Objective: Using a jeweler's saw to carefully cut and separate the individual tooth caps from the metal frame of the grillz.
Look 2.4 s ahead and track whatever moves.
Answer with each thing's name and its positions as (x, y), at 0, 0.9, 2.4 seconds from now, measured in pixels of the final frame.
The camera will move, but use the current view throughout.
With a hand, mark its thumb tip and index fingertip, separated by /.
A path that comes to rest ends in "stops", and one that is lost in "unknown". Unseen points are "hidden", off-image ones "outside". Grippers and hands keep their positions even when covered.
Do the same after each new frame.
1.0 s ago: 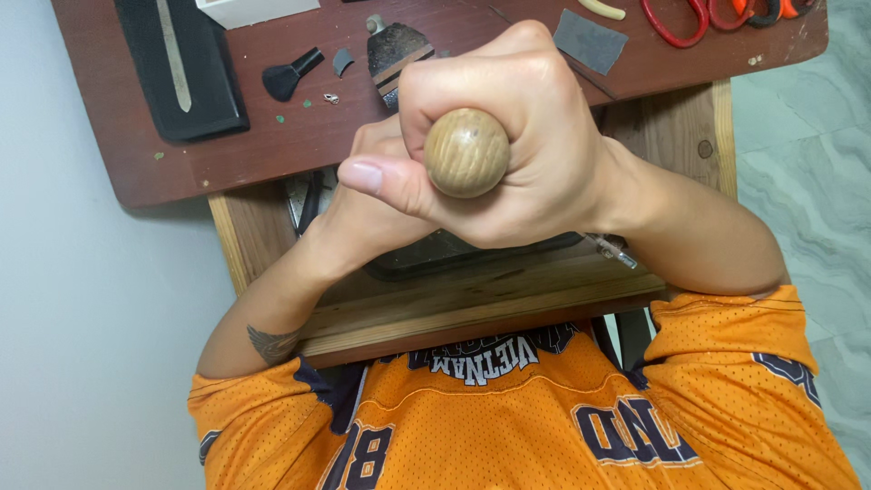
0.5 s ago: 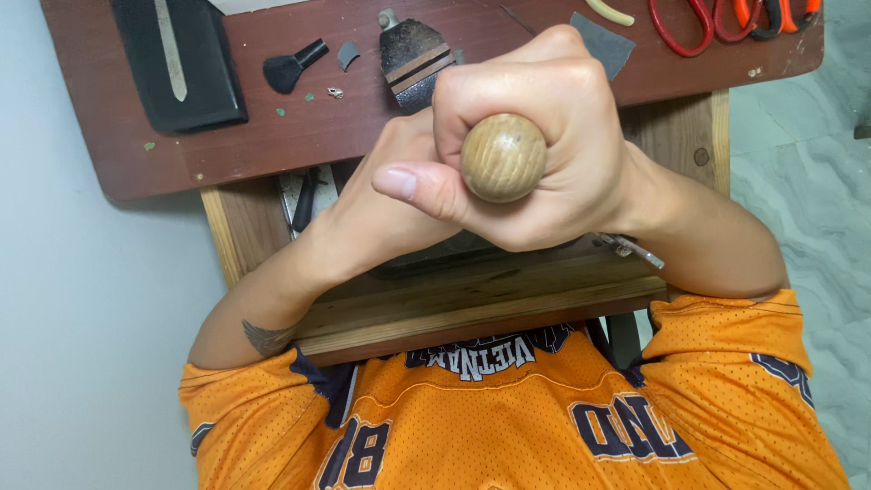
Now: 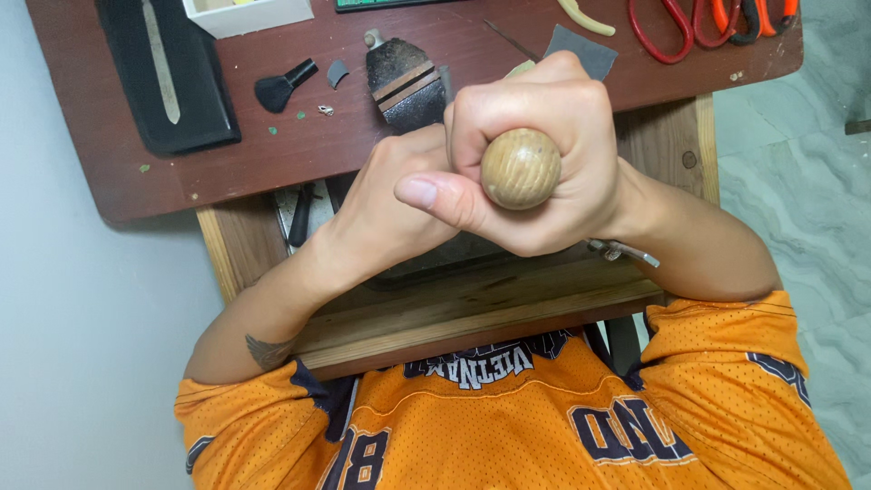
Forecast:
jeweler's saw with wooden handle: (520, 169) (543, 150) (511, 129)
left hand: (471, 180)/(462, 187) (471, 181)/(473, 172) (472, 184)/(476, 171)
right hand: (404, 190)/(493, 181) (412, 135)/(490, 165) (404, 114)/(471, 141)

